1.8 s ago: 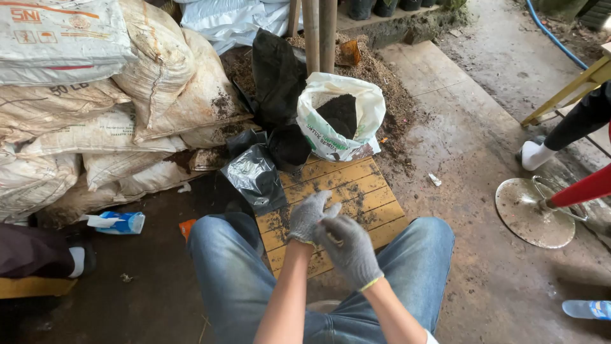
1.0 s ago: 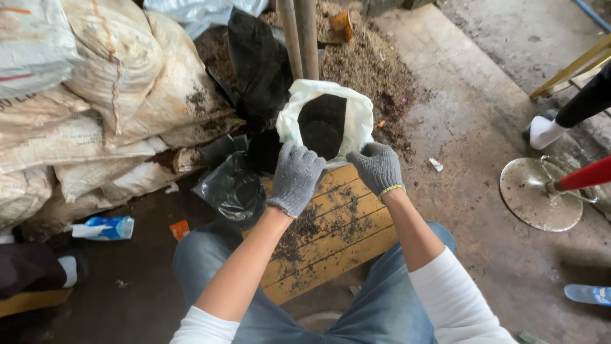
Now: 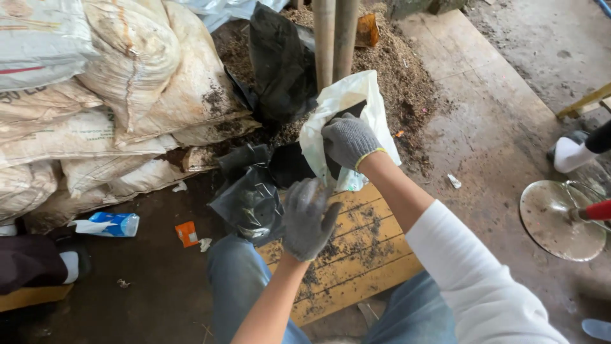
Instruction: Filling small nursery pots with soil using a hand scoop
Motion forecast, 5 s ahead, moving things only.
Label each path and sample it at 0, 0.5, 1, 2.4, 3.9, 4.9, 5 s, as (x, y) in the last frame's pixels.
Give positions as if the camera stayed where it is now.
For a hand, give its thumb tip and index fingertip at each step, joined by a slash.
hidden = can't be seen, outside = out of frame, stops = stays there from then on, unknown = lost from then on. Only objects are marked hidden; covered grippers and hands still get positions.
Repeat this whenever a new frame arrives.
white plastic sack of soil: (342, 124) (343, 129) (350, 130) (350, 130) (343, 138) (343, 142) (344, 145)
left hand: (343, 199)/(334, 187) (343, 205)/(338, 189) (345, 201)/(342, 182) (345, 200)/(345, 182) (347, 198)/(346, 183) (356, 186)/(356, 188) (370, 185)/(358, 196)
right hand: (326, 141)/(326, 140) (320, 132)/(324, 132) (328, 138)/(332, 136) (328, 141)/(332, 136) (334, 130)/(338, 130) (373, 118)/(371, 129) (368, 125)/(372, 144)

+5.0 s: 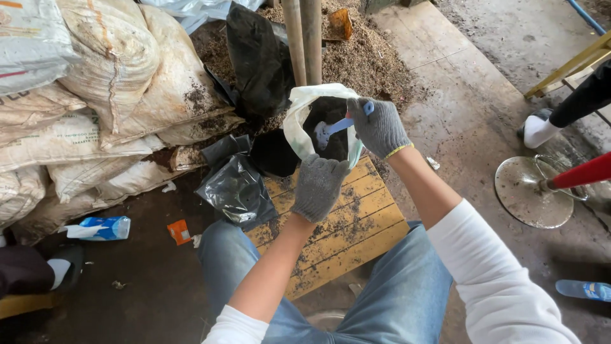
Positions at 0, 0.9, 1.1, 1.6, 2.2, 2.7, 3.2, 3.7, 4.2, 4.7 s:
white plastic sack of soil: (327, 126) (327, 120) (327, 127) (332, 129) (331, 132) (331, 132) (330, 134) (341, 124) (353, 142) (349, 149)
blue plastic scoop: (340, 124) (333, 138) (341, 128) (364, 125) (353, 148) (345, 152) (346, 164) (384, 118) (409, 139) (407, 167)
left hand: (353, 161)/(344, 173) (342, 177)/(341, 159) (336, 182)/(335, 162) (354, 174)/(356, 166) (322, 216)/(322, 207) (312, 214)/(314, 208) (324, 169)/(316, 169) (328, 138)/(328, 150) (327, 133)/(329, 142) (319, 162)/(312, 160)
right hand: (346, 104)/(352, 122) (337, 141)/(337, 137) (343, 113)/(347, 121) (375, 105)/(374, 124) (352, 135)/(360, 148) (353, 129)/(356, 152) (349, 166)/(349, 158) (367, 113)/(368, 119) (388, 128)/(394, 134) (386, 151)/(395, 155)

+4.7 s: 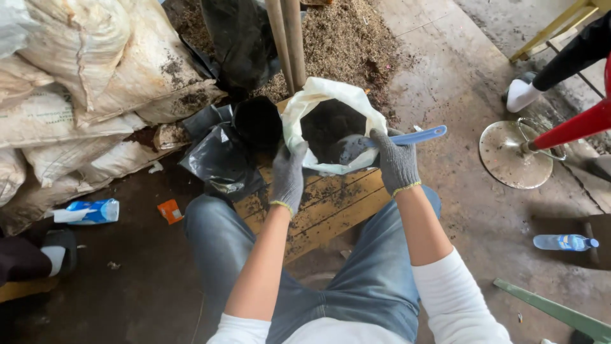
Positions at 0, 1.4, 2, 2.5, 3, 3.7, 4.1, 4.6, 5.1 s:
white plastic sack of soil: (334, 127) (344, 149) (357, 136) (357, 138) (354, 142) (350, 142) (343, 146) (343, 143) (347, 143)
blue plastic scoop: (391, 141) (391, 165) (418, 116) (419, 124) (385, 113) (372, 124) (363, 130) (372, 121) (376, 120)
left hand: (304, 139)/(298, 139) (304, 155)/(299, 156) (333, 147)/(326, 141) (331, 143)/(329, 134) (332, 150)/(333, 140) (339, 143)/(331, 136) (322, 138)/(316, 146) (325, 146)/(297, 137) (323, 156)/(301, 157)
right hand: (370, 126)/(380, 131) (391, 147)/(398, 151) (404, 108)/(400, 122) (450, 96)/(437, 120) (439, 74)/(423, 100) (413, 93)/(398, 114) (384, 94)/(372, 121) (415, 85)/(393, 111) (364, 129)/(398, 115)

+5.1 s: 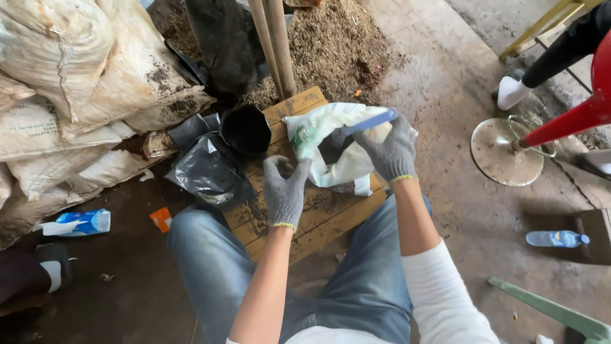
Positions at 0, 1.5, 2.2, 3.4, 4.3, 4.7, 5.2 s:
white plastic sack of soil: (336, 146) (343, 150) (344, 142) (340, 166) (334, 160) (336, 158) (336, 164)
blue plastic scoop: (361, 126) (365, 158) stops
left hand: (311, 161)/(289, 163) (312, 104)/(316, 97) (315, 159)/(310, 164) (309, 130)/(314, 136) (298, 167)/(300, 159) (311, 134)/(300, 135) (287, 136)/(288, 137)
right hand: (352, 132)/(388, 116) (369, 116)/(365, 121) (368, 153)/(372, 164) (361, 111)/(367, 125) (369, 163)/(360, 162) (361, 129)/(373, 123) (398, 117)/(387, 123)

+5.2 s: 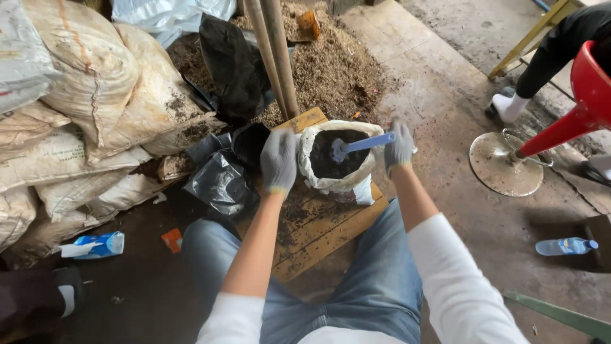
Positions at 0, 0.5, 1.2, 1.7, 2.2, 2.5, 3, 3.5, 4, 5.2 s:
black plastic nursery polybag: (221, 185) (221, 185) (229, 180) (246, 181) (294, 188) (293, 191) (287, 200) (283, 207) (290, 201) (286, 202)
left hand: (292, 132)/(293, 133) (220, 186)/(189, 176) (227, 189)/(221, 192) (256, 203)/(249, 208) (306, 220)/(304, 212) (287, 207)/(280, 198) (266, 206)/(260, 196) (268, 208)/(264, 200) (300, 214)/(296, 204) (257, 204)/(260, 207)
right hand: (391, 114)/(383, 120) (361, 138)/(363, 138) (372, 154)/(380, 148) (338, 190)/(338, 198) (308, 197)/(309, 203) (306, 196)/(313, 200) (307, 198)/(316, 198) (299, 218)/(296, 216) (300, 209)/(299, 207) (321, 200)/(316, 196)

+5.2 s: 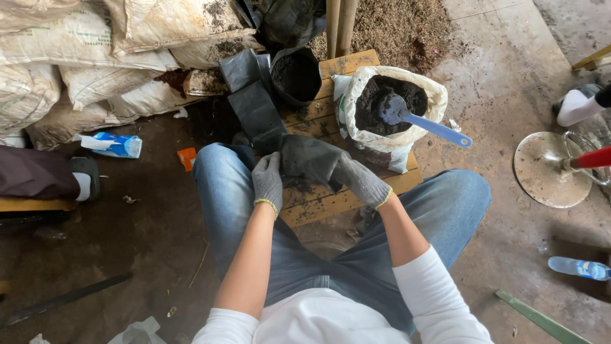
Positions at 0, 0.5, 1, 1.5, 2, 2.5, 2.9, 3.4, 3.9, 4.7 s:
black plastic nursery polybag: (311, 160) (309, 158) (300, 157) (312, 158) (305, 155) (311, 161) (317, 171) (335, 171) (320, 160) (315, 168)
left hand: (281, 152)/(283, 156) (274, 149)/(277, 154) (264, 154)/(270, 154) (273, 153)/(279, 154) (270, 154)/(276, 152) (271, 153)/(278, 149) (281, 155)/(286, 156) (293, 170)/(287, 160) (316, 189)/(323, 171) (285, 170)/(277, 157)
right hand: (347, 167)/(344, 162) (320, 182)/(328, 189) (326, 178)/(320, 174) (337, 157)/(339, 154) (326, 169)/(337, 146) (343, 157)/(352, 138) (337, 156)/(338, 143) (342, 144)/(340, 130) (343, 135)/(339, 127) (341, 168)/(344, 153)

